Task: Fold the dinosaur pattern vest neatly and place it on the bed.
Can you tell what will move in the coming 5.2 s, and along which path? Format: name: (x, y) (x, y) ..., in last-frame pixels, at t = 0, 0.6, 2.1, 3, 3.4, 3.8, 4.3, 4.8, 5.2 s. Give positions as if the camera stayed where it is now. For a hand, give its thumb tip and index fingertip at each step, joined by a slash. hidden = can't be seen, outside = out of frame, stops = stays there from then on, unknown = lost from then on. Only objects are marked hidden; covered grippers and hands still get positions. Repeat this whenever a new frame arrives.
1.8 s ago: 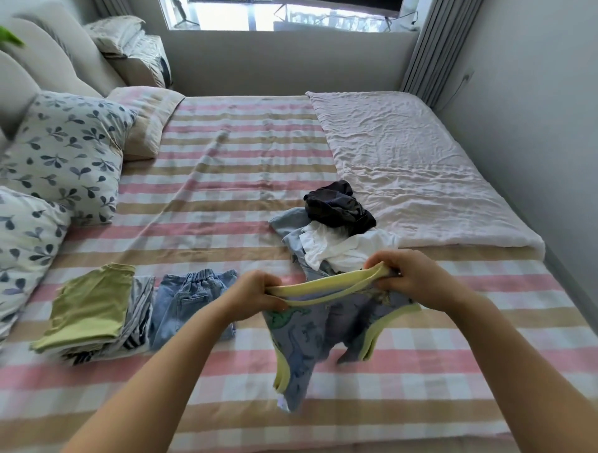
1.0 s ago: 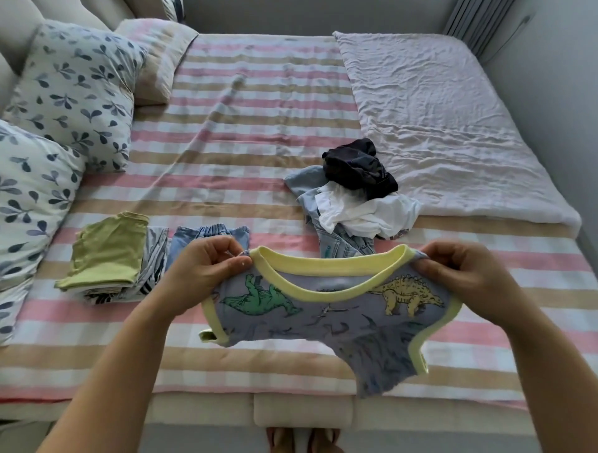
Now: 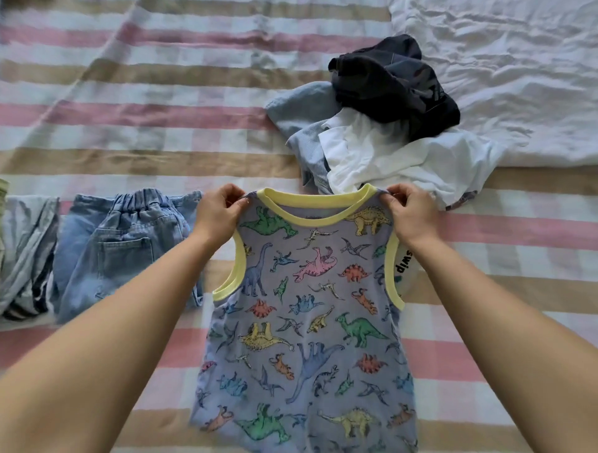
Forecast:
dinosaur pattern vest with yellow trim: (310, 327) (312, 325) (384, 264) (384, 264) (384, 264) (384, 264) (310, 339) (320, 351) (324, 344)
light blue denim trousers: (304, 131) (304, 131) (405, 162) (403, 166) (425, 158) stops
white garment: (406, 161) (406, 161) (472, 120) (505, 125) (506, 119) stops
left hand: (247, 197)/(248, 198) (262, 211)/(250, 190) (467, 129)/(450, 147) (503, 155)/(496, 154) (439, 200)/(448, 187) (268, 294)/(274, 283) (214, 373)/(205, 383) (208, 414)/(207, 434) (241, 303)/(238, 297)
right hand: (380, 190)/(381, 192) (386, 201)/(385, 203) (519, 168)/(526, 176) (545, 183)/(558, 181) (510, 220)/(514, 203) (382, 313)/(392, 300) (385, 392)/(395, 402) (422, 418)/(426, 431) (398, 294)/(402, 287)

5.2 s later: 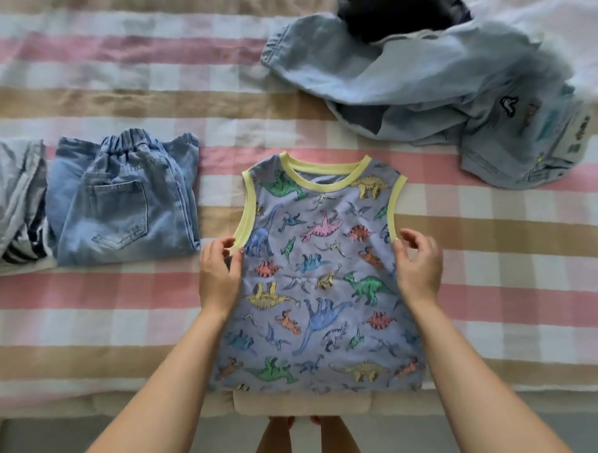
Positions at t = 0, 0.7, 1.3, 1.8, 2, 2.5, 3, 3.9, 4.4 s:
dinosaur pattern vest with yellow trim: (320, 280) (318, 265) (314, 261) (314, 269) (313, 272) (314, 266) (322, 307) (324, 223) (323, 221)
left hand: (238, 246)/(235, 241) (253, 154)/(240, 150) (217, 360)/(205, 351) (198, 386)/(217, 353) (205, 359)/(210, 348) (211, 366)/(214, 359) (204, 418)/(203, 413) (217, 174)/(219, 184) (218, 259)/(210, 254)
right hand: (396, 237)/(401, 230) (387, 145)/(390, 148) (408, 371)/(421, 366) (432, 392)/(415, 360) (429, 374)/(426, 363) (428, 380)/(418, 362) (445, 412)/(435, 392) (422, 174)/(418, 184) (420, 269)/(424, 263)

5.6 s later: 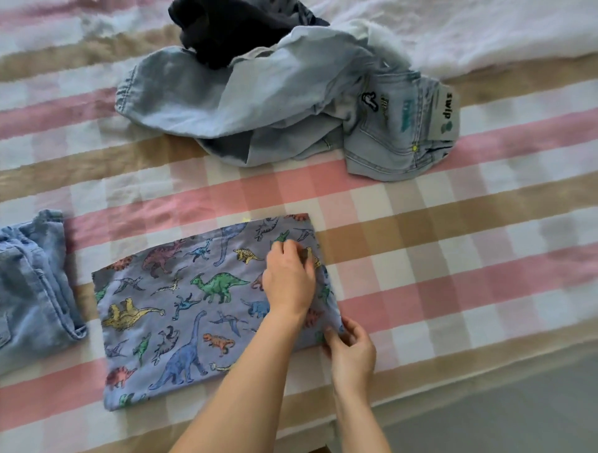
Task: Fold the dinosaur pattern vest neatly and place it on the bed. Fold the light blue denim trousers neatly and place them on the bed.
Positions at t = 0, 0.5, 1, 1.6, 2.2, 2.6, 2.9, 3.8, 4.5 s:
dinosaur pattern vest with yellow trim: (215, 308) (210, 306) (136, 326) (128, 330) (79, 362) outside outside outside outside
left hand: (307, 251)/(296, 248) (286, 247)/(278, 234) (134, 287)/(134, 268) (132, 335)/(99, 328) (114, 343)/(97, 330) outside outside (39, 305)/(30, 282) (382, 156)/(383, 149)
right hand: (325, 326)/(333, 316) (303, 335)/(312, 328) (123, 407)/(114, 404) (203, 306)/(222, 286) (168, 311)/(169, 306) outside outside (121, 286)/(112, 285) (423, 148)/(438, 147)

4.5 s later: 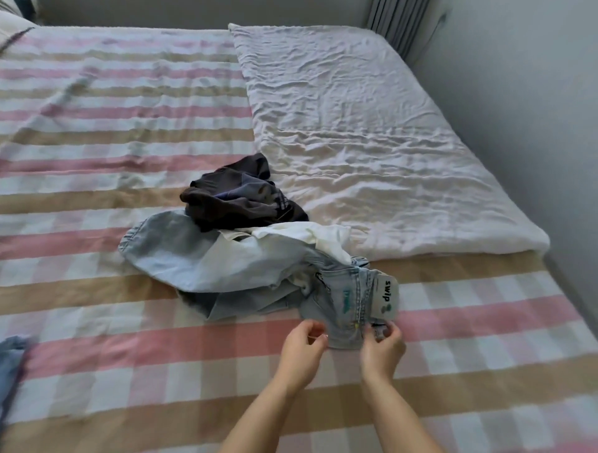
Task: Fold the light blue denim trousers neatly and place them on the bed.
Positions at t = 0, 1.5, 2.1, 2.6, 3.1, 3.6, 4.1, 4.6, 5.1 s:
light blue denim trousers: (266, 276) (55, 448) hidden hidden hidden hidden hidden outside outside
right hand: (365, 326)/(380, 324) outside unknown

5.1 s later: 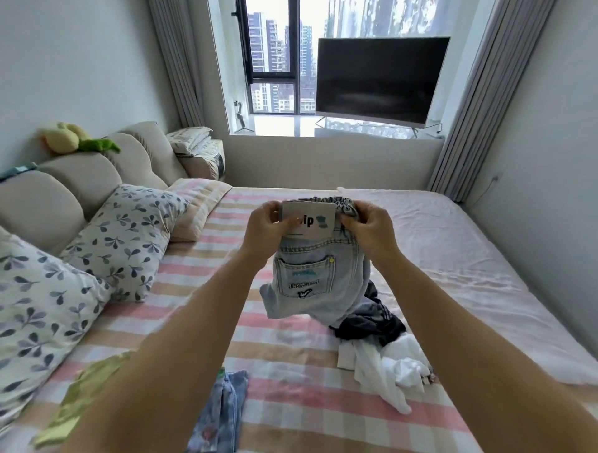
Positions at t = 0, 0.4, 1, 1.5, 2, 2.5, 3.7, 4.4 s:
light blue denim trousers: (318, 276) (312, 387) (313, 437) (312, 450) (312, 452) (312, 452) (308, 449) outside
left hand: (299, 220)/(292, 216) (295, 354)/(292, 354) outside outside outside outside outside outside
right hand: (337, 214)/(335, 211) (327, 356)/(328, 361) outside outside outside outside outside outside

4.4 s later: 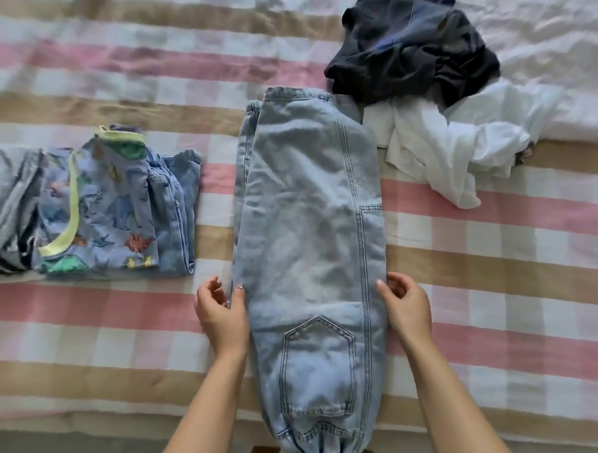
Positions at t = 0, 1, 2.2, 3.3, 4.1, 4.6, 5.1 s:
light blue denim trousers: (310, 266) (307, 245) (296, 225) (299, 264) (301, 275) (300, 270) (296, 230)
left hand: (237, 285)/(220, 278) (259, 131)/(255, 134) (245, 103)/(241, 104) (274, 372)/(282, 363) (269, 414)/(279, 401) (274, 422)/(284, 379) (264, 286)/(259, 307)
right hand: (373, 280)/(380, 274) (357, 123)/(359, 130) (327, 100)/(329, 106) (351, 372)/(342, 362) (378, 441)/(358, 396) (358, 402)/(353, 378) (354, 264)/(359, 280)

